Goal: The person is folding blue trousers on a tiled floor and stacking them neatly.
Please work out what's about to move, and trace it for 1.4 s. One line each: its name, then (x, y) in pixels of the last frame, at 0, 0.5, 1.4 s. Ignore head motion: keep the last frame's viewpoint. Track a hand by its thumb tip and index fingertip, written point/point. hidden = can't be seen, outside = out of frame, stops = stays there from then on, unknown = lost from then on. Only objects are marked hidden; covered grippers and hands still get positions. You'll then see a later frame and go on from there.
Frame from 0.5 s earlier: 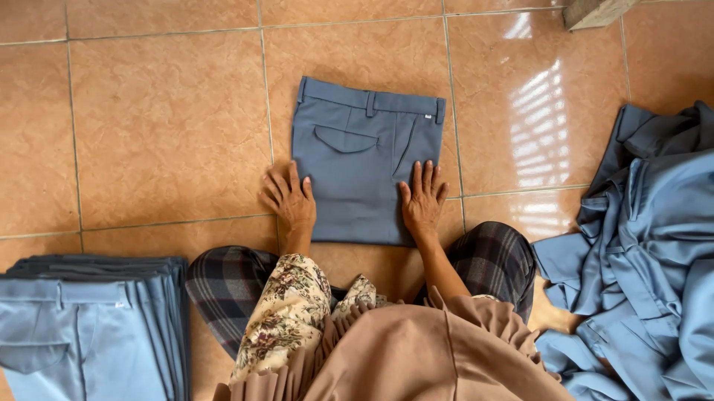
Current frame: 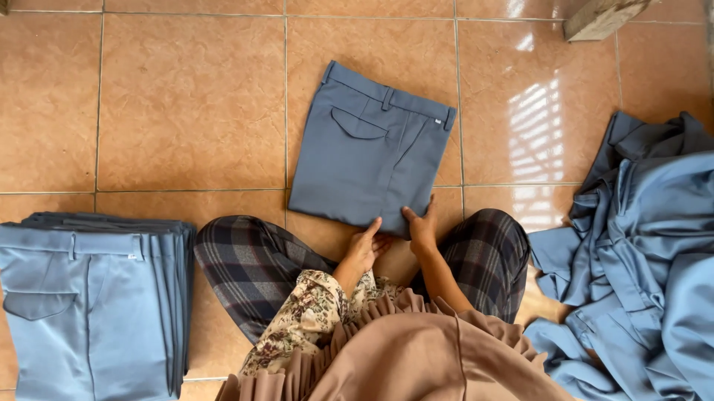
folded blue trousers: (371, 150) (352, 190) outside
left hand: (379, 217)/(378, 228) (341, 244)/(329, 238) outside
right hand: (403, 206)/(436, 193) (422, 176)/(427, 177) (79, 215)/(110, 176)

